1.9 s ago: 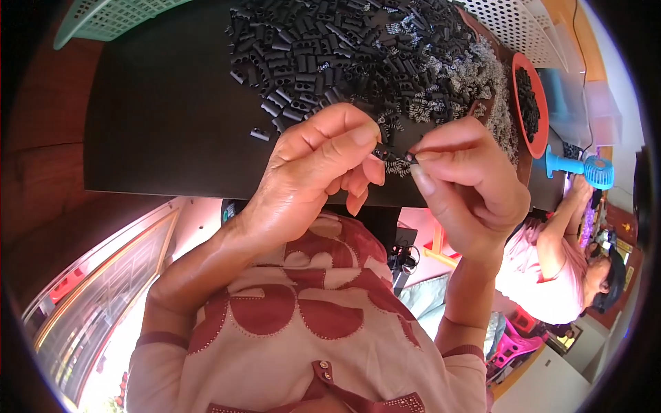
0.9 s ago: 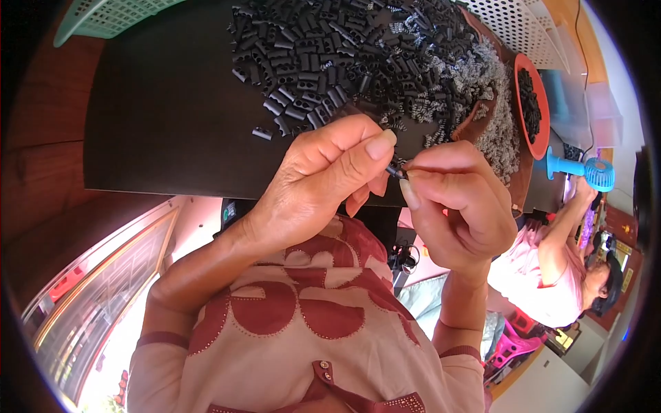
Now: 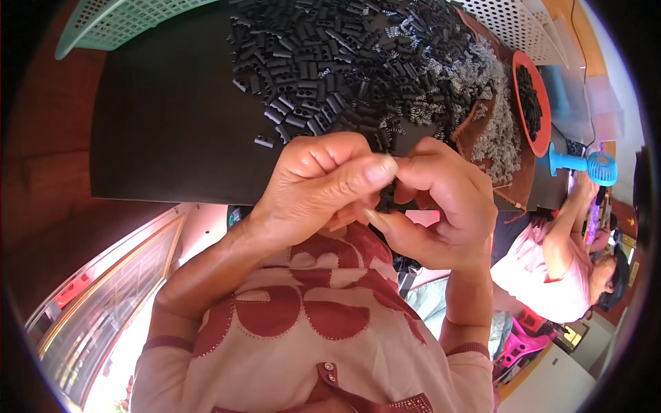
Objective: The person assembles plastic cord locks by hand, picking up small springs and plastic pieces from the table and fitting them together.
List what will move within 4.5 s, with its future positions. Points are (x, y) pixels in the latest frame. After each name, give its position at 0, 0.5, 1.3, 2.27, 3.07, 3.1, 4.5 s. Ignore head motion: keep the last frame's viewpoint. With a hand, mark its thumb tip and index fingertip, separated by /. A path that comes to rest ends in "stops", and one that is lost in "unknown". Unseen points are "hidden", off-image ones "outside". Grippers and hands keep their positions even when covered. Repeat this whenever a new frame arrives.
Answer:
black cord lock barrel: (386, 199) (432, 198) hidden hidden hidden hidden hidden
left hand: (377, 157)/(367, 196) (370, 134)/(362, 192) (366, 144)/(350, 198) (406, 206)/(374, 217) (397, 204)/(366, 217) (398, 203)/(367, 216) (400, 198)/(371, 212)
right hand: (371, 206)/(385, 167) (413, 200)/(436, 179) (510, 102)/(513, 80) (460, 62)/(451, 45) outside outside outside

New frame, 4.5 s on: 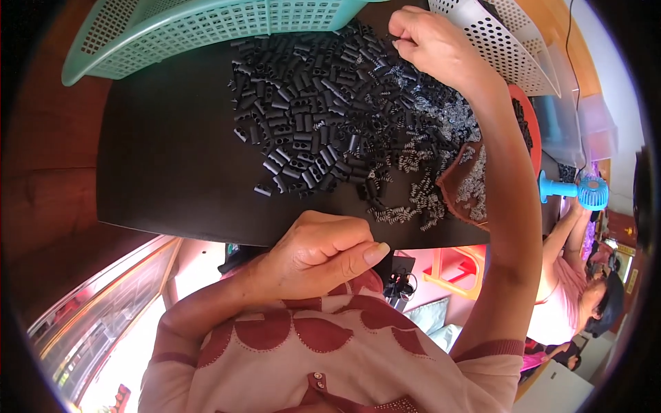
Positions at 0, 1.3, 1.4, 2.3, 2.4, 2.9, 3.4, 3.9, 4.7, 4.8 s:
black cord lock barrel: hidden (382, 227) (387, 232) (380, 230) (382, 230) (384, 231) (383, 226) (378, 217) (386, 209) (388, 214)
left hand: (378, 252)/(353, 261) (368, 213)/(381, 227) (373, 216)/(387, 229) (374, 215)/(381, 229) (375, 216)/(382, 230) (376, 217)/(382, 231) (375, 214)/(383, 227) (366, 201)/(382, 215) (367, 189)/(383, 217) (368, 193)/(385, 217)
right hand: (401, 40)/(406, 34) (478, 216)/(479, 210) (491, 214)/(491, 210) (503, 192)/(503, 187) (507, 191)/(506, 184) (501, 183)/(504, 176) (494, 171)/(497, 162) (497, 175)/(496, 169) (399, 213)/(403, 206) (395, 220)/(400, 211)

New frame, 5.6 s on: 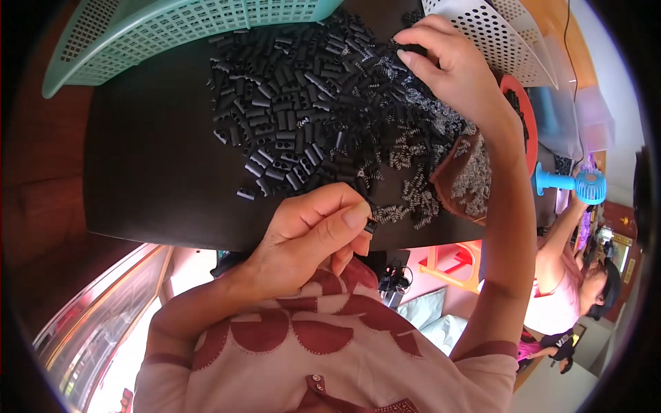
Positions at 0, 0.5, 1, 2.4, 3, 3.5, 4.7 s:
black cord lock barrel: (370, 225) (368, 227) (367, 226) (355, 248) (366, 260) (368, 257) (356, 256)
left hand: (357, 210)/(366, 231) (355, 210)/(363, 233) (352, 207)/(362, 231) (344, 228)/(349, 246) (354, 243)/(358, 262) (353, 240)/(358, 257) (343, 237)/(346, 257)
right hand: (411, 55)/(408, 44) (392, 29)/(387, 23) (383, 18)/(377, 11) (413, 143)/(407, 132) (403, 142)/(392, 128) (405, 143)/(398, 129) (373, 137)/(382, 131)

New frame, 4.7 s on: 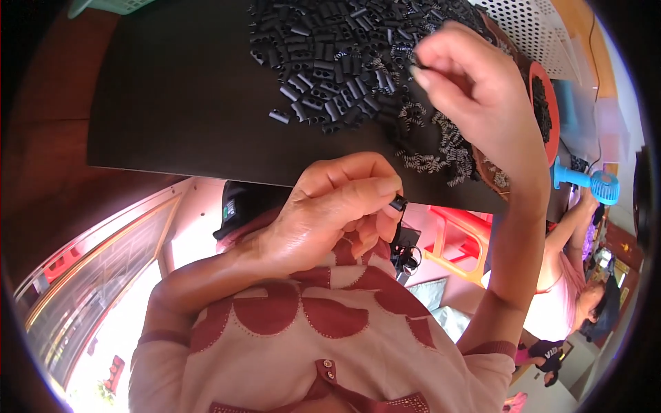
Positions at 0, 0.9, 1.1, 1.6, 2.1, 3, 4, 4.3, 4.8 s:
black cord lock barrel: (398, 202) (375, 222) (367, 210) (380, 219) (382, 188) (387, 179) (391, 176) (391, 176) (382, 168)
left hand: (385, 177)/(383, 205) (363, 202)/(368, 225) (354, 189)/(362, 219) (368, 195)/(373, 221) (369, 161)/(378, 193) (374, 154)/(380, 186) (379, 154)/(391, 185) (380, 154)/(392, 184) (372, 141)/(383, 174)
right hand: (422, 75)/(432, 69) (388, 121)/(370, 101) (414, 95)/(400, 76) (427, 72)/(414, 50) (417, 54)/(403, 34) (421, 40)/(383, 22) (368, 13)/outside (387, 18)/(351, 1) outside

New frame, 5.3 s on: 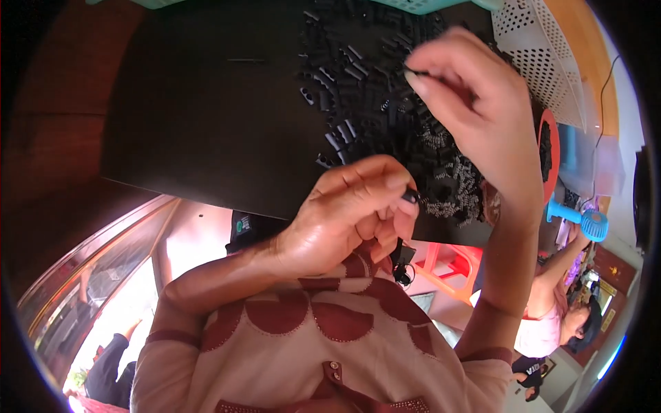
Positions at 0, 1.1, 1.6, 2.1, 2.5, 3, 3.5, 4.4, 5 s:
black cord lock barrel: (410, 195) (437, 200) (440, 207) (439, 213) (440, 215) (439, 217) (436, 249) hidden hidden
black cord lock plunger: (415, 71) (452, 209) (451, 213) (445, 219) (447, 221) (444, 220) hidden hidden hidden
left hand: (392, 169)/(402, 203) (420, 185)/(433, 193) (430, 194)/(436, 200) (435, 198)/(435, 206) (435, 199)/(436, 208) (439, 205)/(435, 212) (440, 212)/(421, 237) (437, 204)/(422, 240) (447, 236)/(425, 257)
right hand: (422, 80)/(417, 68) (460, 214)/(466, 215) (456, 221)/(464, 221) (444, 227)/(455, 227) (449, 227)/(460, 226) (438, 230)/(453, 231) (419, 252)/(447, 221) (545, 181)/(549, 177) (473, 129)/(467, 103)

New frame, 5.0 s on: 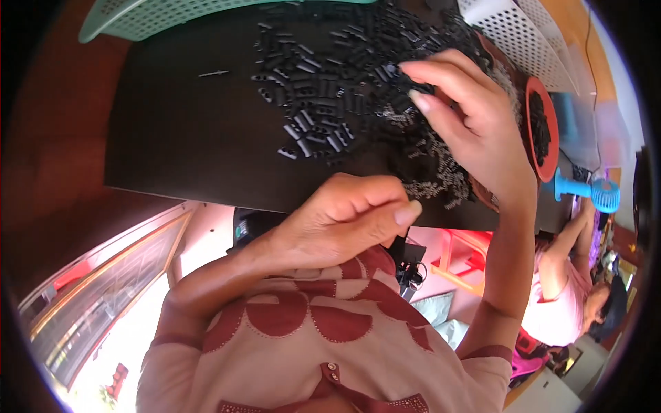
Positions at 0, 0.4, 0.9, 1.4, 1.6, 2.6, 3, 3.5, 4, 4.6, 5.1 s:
black cord lock barrel: hidden hidden hidden hidden hidden (376, 166) (383, 168) (397, 181) (402, 189) (388, 170) (400, 194)
left hand: (410, 209)/(393, 236) (412, 224)/(393, 232) (409, 226)/(392, 235) (410, 222)/(391, 231) (410, 221)/(392, 233) (348, 144)/(379, 176) (352, 147)/(379, 180) (377, 169)/(391, 187) (387, 174)/(397, 194) (365, 153)/(384, 178) (383, 173)/(393, 195)
right hand: (429, 98)/(414, 72) (360, 64)/(345, 47) (375, 51)/(366, 38) (325, 46)/(313, 31) (344, 54)/(327, 35) (400, 180)/(396, 159) (397, 179)/(401, 171) (398, 193)/(401, 179) (395, 192)/(394, 170) (394, 175)/(393, 155) (392, 98)/(381, 81)

